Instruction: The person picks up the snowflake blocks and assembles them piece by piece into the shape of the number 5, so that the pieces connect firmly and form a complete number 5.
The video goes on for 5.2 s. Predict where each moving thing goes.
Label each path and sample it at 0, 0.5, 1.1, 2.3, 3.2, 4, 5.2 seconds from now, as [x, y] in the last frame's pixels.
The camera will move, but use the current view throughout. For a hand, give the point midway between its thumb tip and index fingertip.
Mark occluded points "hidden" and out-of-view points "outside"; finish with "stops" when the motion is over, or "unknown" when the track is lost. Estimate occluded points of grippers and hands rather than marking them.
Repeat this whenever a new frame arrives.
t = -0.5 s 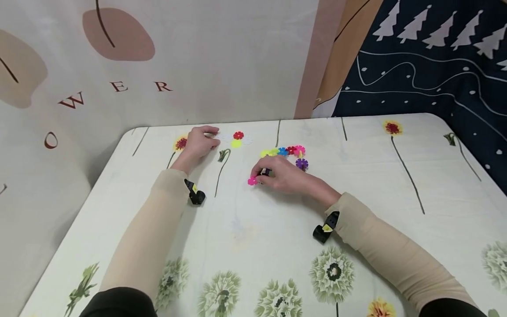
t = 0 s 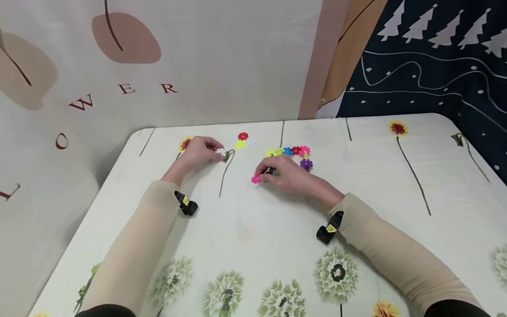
white snowflake block: hidden [226, 166] [244, 170] [250, 176] [253, 173] [254, 176] [255, 182]

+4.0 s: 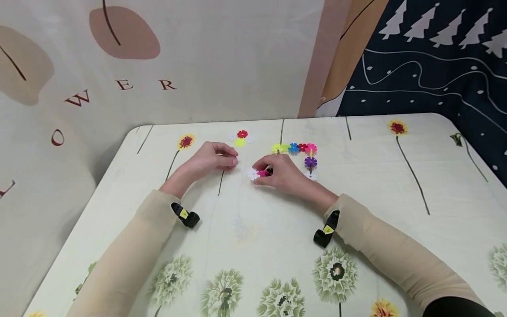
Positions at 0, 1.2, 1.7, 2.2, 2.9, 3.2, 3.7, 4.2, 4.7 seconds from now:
white snowflake block: [232, 137] hidden hidden [231, 162] [242, 173] stops

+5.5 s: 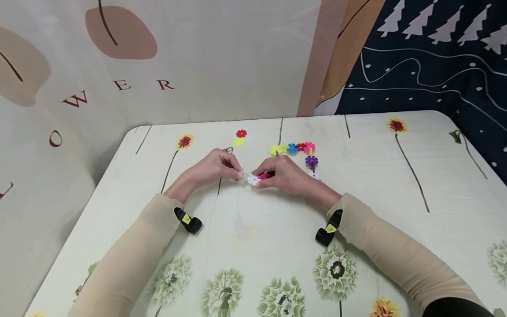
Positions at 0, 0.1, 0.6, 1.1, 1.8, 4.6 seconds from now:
white snowflake block: [244, 175] [245, 175] [244, 175] [246, 178] [249, 176] [256, 175]
yellow snowflake block: [239, 142] [239, 142] [239, 142] [239, 142] [239, 142] [239, 164]
left hand: [230, 176] [230, 176] [232, 174] [234, 178] [234, 177] [226, 161]

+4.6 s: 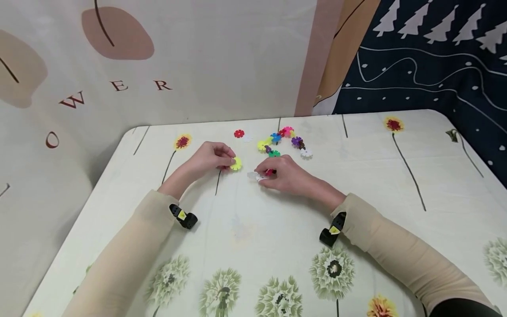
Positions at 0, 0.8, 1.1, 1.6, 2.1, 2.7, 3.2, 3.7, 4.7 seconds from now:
yellow snowflake block: [236, 164] [241, 175] [242, 176] [246, 175] [248, 176] [249, 174] [250, 172] stops
left hand: [224, 161] [229, 171] [231, 172] [235, 172] [238, 172] [239, 169] stops
right hand: [246, 180] [246, 179] [246, 180] [248, 176] [249, 175] [251, 173] stops

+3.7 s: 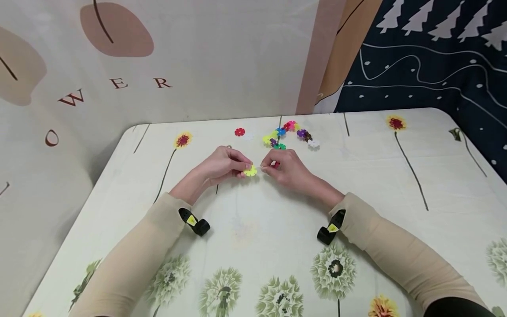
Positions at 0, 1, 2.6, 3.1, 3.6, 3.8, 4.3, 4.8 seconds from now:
yellow snowflake block: [251, 171] [252, 168] [259, 174] [260, 175] stops
white snowflake block: [249, 137] [249, 137] hidden hidden [241, 164] [244, 167] [244, 172] [249, 174]
right hand: [252, 169] [253, 170] [248, 177] stops

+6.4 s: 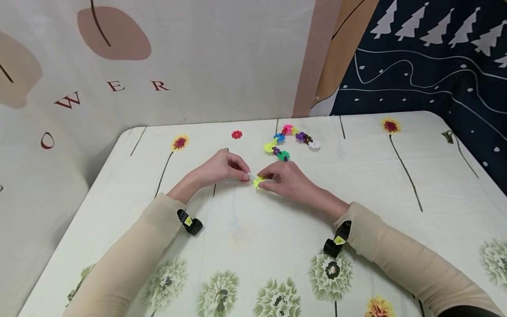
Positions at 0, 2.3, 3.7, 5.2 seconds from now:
yellow snowflake block: [259, 182] [267, 188] [270, 187] [274, 195]
white snowflake block: [253, 177] [259, 183] [261, 180] [265, 189]
red snowflake block: [237, 134] hidden [250, 178] [255, 189]
right hand: [248, 183] [252, 184] [255, 184] [258, 193]

